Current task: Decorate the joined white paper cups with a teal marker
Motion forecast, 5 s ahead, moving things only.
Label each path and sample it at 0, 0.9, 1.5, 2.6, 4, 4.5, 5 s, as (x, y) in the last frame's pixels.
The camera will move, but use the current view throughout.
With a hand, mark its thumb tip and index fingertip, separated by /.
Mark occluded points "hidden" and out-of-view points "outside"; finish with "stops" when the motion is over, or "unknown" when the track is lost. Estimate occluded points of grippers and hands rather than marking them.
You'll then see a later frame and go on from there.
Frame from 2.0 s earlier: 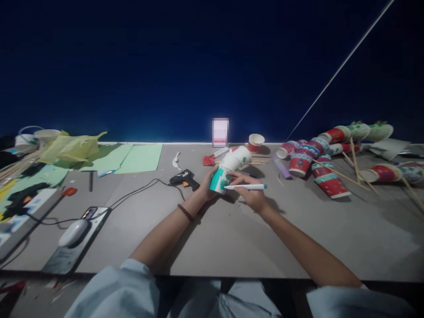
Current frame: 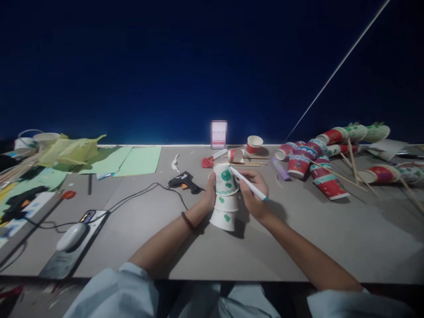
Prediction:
left hand: (215, 169)/(227, 176) (215, 170)/(229, 174) (216, 170)/(230, 174) (216, 170)/(230, 173) (223, 170)/(230, 173) (226, 169)/(234, 174) unknown
right hand: (241, 180)/(239, 173) (236, 188)/(235, 181) (237, 188)/(235, 182) (236, 188)/(233, 182) (241, 177)/(240, 175) (241, 178)/(239, 176) (242, 179)/(241, 179)

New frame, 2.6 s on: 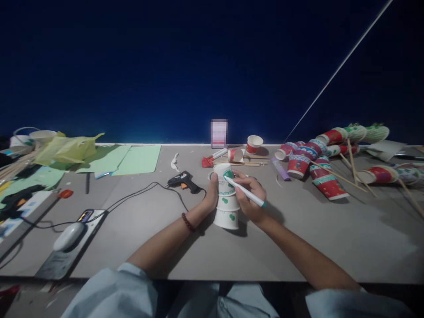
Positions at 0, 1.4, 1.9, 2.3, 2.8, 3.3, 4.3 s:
joined white paper cups with teal markings: (227, 197) (219, 196) (220, 196) (220, 196) (220, 196) (220, 196) (218, 191)
white marker with teal end: (245, 192) (253, 180) stops
left hand: (215, 170)/(230, 173) (223, 170)/(229, 173) (226, 169)/(233, 174) unknown
right hand: (236, 188)/(233, 182) (241, 176)/(240, 175) (241, 177)/(239, 176) (241, 178)/(240, 179) (242, 179)/(241, 180) (243, 180)/(242, 182) (244, 175)/(242, 174)

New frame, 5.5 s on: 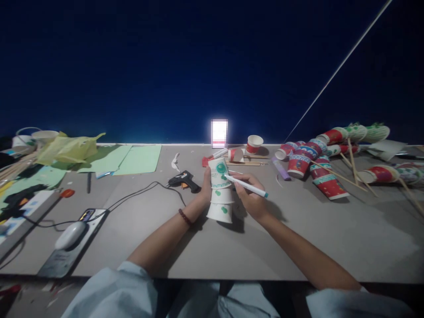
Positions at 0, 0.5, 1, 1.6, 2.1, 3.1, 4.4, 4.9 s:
right hand: (235, 182)/(233, 179) (238, 181)/(236, 179) (236, 182)/(233, 180) (237, 182)/(235, 181) (237, 181)/(235, 179) (236, 181)/(234, 180) (237, 182)/(235, 181) (242, 177)/(241, 175)

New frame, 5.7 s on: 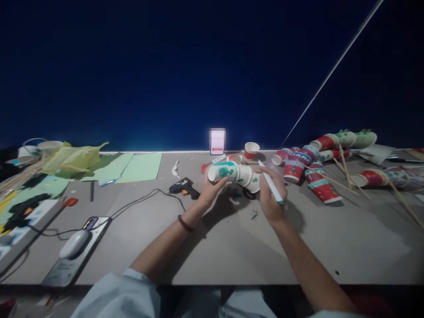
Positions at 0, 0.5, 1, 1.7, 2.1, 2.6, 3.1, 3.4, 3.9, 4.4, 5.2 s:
joined white paper cups with teal markings: (235, 175) (236, 180) (223, 176) (222, 182) stops
white marker with teal end: (271, 184) (244, 192) (243, 193) (241, 200) (240, 201) (239, 202) (238, 205) (239, 202) (237, 204) stops
left hand: (227, 180)/(216, 163) (217, 186)/(220, 179) (211, 191)/(215, 182) (211, 193)/(218, 189) (211, 190)/(217, 188) (212, 190)/(217, 188) (211, 189)/(216, 186) stops
right hand: (260, 176)/(257, 169) (230, 193)/(236, 173) (238, 189)/(230, 183) (231, 197)/(226, 192) (230, 199)/(225, 195) (230, 199)/(224, 196) (229, 201)/(222, 199) (230, 199)/(223, 196) (228, 201)/(222, 198) stops

